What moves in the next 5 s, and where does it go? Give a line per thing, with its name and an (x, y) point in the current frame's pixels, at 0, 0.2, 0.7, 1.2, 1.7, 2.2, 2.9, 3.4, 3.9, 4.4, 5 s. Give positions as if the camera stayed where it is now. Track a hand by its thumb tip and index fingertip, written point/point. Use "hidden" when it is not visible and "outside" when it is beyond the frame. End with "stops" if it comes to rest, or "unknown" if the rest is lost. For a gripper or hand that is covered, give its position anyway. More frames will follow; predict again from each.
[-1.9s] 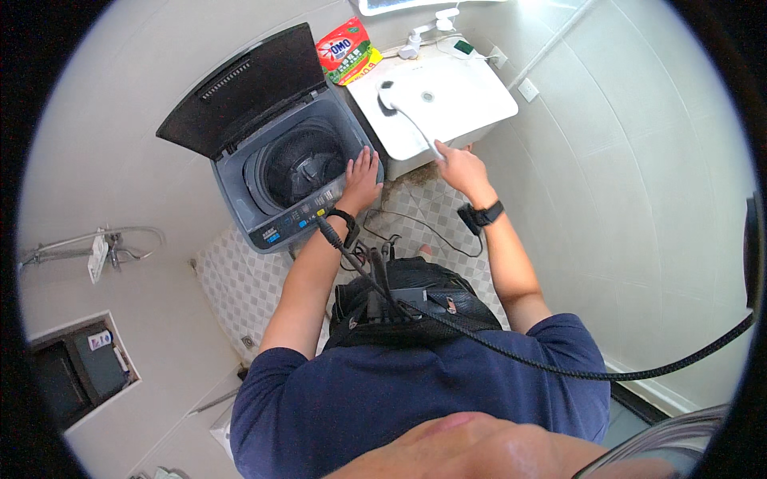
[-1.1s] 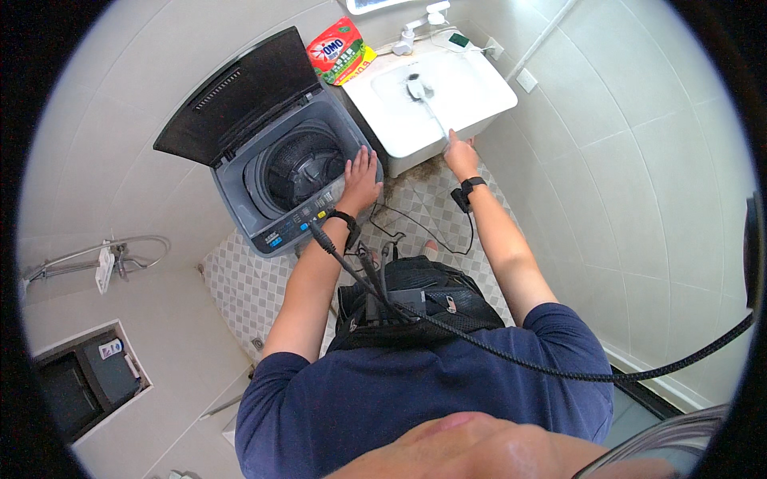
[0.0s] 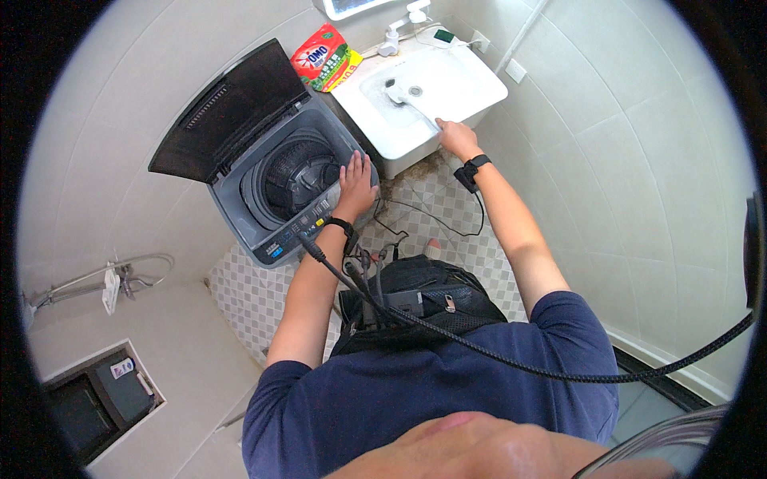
white long-handled scrub brush: (415, 108) (434, 100) (456, 76) (438, 94) (440, 94) (420, 96) (418, 97) (438, 110) (439, 98) (417, 106) (413, 107)
right hand: (441, 134)/(438, 120) (456, 126)/(452, 111) (477, 102)/(467, 89) (461, 119)/(452, 105) (448, 109)/(448, 107) (428, 113)/(432, 107) (425, 119)/(431, 111) (470, 129)/(461, 118) (451, 123)/(452, 108) (436, 133)/(436, 116) (429, 138)/(431, 122)

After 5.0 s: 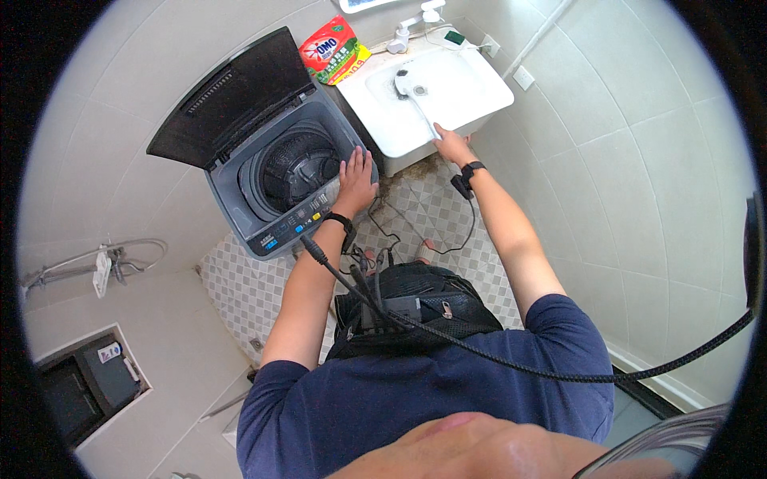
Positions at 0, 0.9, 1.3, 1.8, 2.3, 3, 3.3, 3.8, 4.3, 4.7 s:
white long-handled scrub brush: (418, 107) (422, 105) (420, 115) (414, 107) (430, 122) (422, 122) (427, 116) (427, 122) (428, 118) (422, 111)
right hand: (432, 138)/(435, 123) (439, 139)/(439, 122) (446, 142)/(442, 126) (438, 141)/(436, 124) (461, 149)/(455, 132) (451, 149)/(445, 130) (453, 142)/(449, 124) (459, 145)/(455, 128) (454, 146)/(452, 130) (449, 140)/(447, 124)

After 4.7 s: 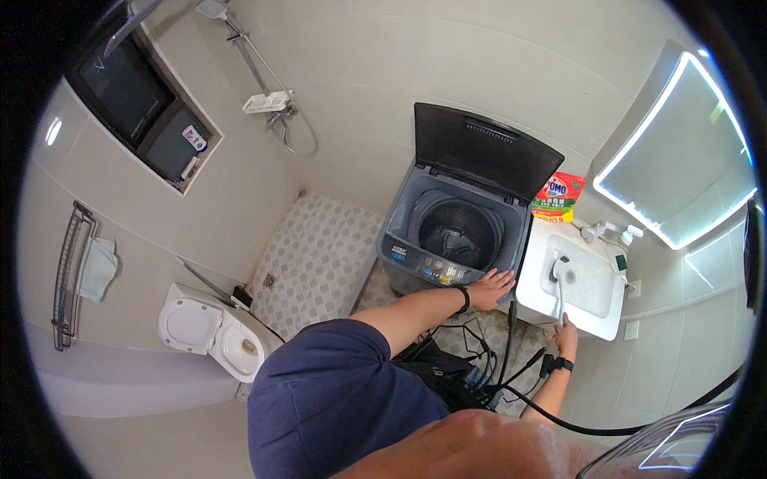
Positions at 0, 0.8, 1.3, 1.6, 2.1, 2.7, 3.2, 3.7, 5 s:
white long-handled scrub brush: (561, 291) (560, 296) (563, 292) (578, 299) (582, 309) (573, 293) (582, 304) (560, 285) (551, 289)
right hand: (556, 325)/(564, 315) (548, 326)/(557, 317) (558, 324)/(563, 312) (574, 328)/(577, 316) (578, 327)/(575, 328) (570, 318)/(570, 312) (577, 324)/(576, 321) (554, 311)/(560, 303) (556, 325)/(559, 313)

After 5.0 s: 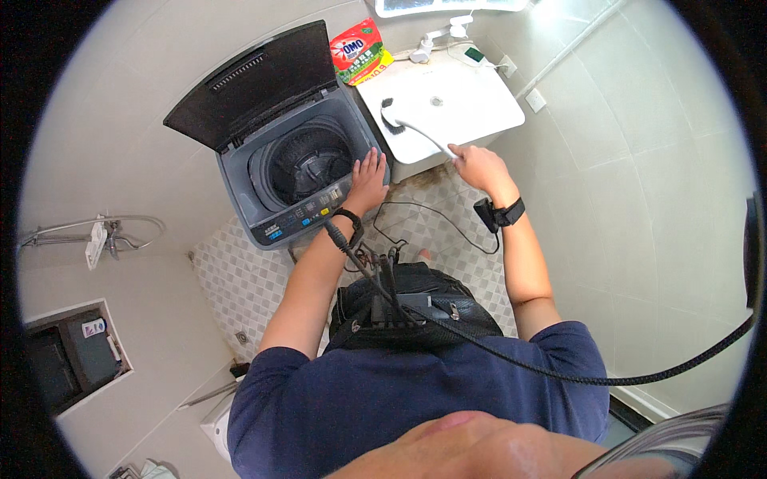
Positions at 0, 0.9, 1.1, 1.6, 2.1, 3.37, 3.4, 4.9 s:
white long-handled scrub brush: (421, 132) (502, 140) (503, 138) (522, 147) (452, 166) (512, 102) (511, 101) (439, 174)
right hand: (455, 157)/(448, 144) (515, 185)/(517, 169) (515, 179)/(517, 163) (528, 191)/(531, 175) (488, 218)/(487, 199) (521, 133)/(524, 122) (518, 130)/(522, 119) (472, 225)/(473, 206)

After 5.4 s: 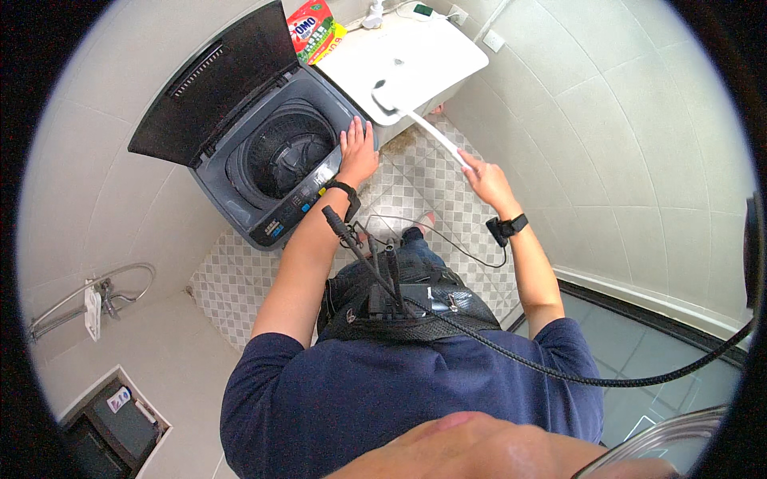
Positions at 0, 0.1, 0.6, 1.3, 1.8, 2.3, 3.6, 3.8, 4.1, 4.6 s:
white long-handled scrub brush: (423, 123) (415, 132) (414, 132) (421, 132) (433, 111) (459, 99) (409, 84) (392, 76) (398, 81) (393, 84)
right hand: (466, 168)/(462, 149) (465, 178)/(460, 160) (460, 178)/(456, 159) (464, 180)/(461, 161) (460, 158)/(459, 139) (474, 140)/(475, 125) (435, 100)/(428, 89) (422, 98)/(416, 85) (429, 105)/(421, 89) (437, 111)/(431, 95)

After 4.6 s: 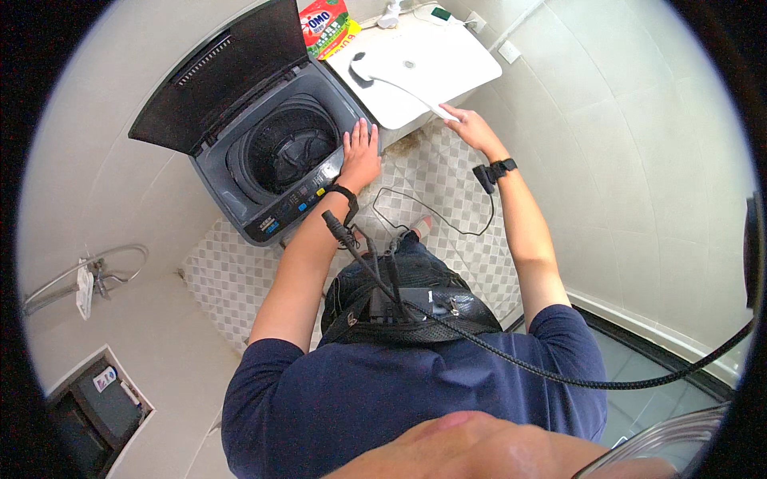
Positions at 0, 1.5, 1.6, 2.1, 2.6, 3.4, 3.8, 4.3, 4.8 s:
white long-handled scrub brush: (403, 89) (422, 93) (416, 91) (403, 85) (396, 82) (394, 78) (404, 88) (406, 89) (420, 89)
right hand: (444, 120)/(440, 103) (446, 116)/(443, 104) (436, 115)/(435, 102) (430, 115)/(427, 97) (423, 117)/(420, 99) (418, 115)/(418, 98) (428, 120)/(427, 105) (424, 119)/(425, 102) (446, 114)/(438, 100)

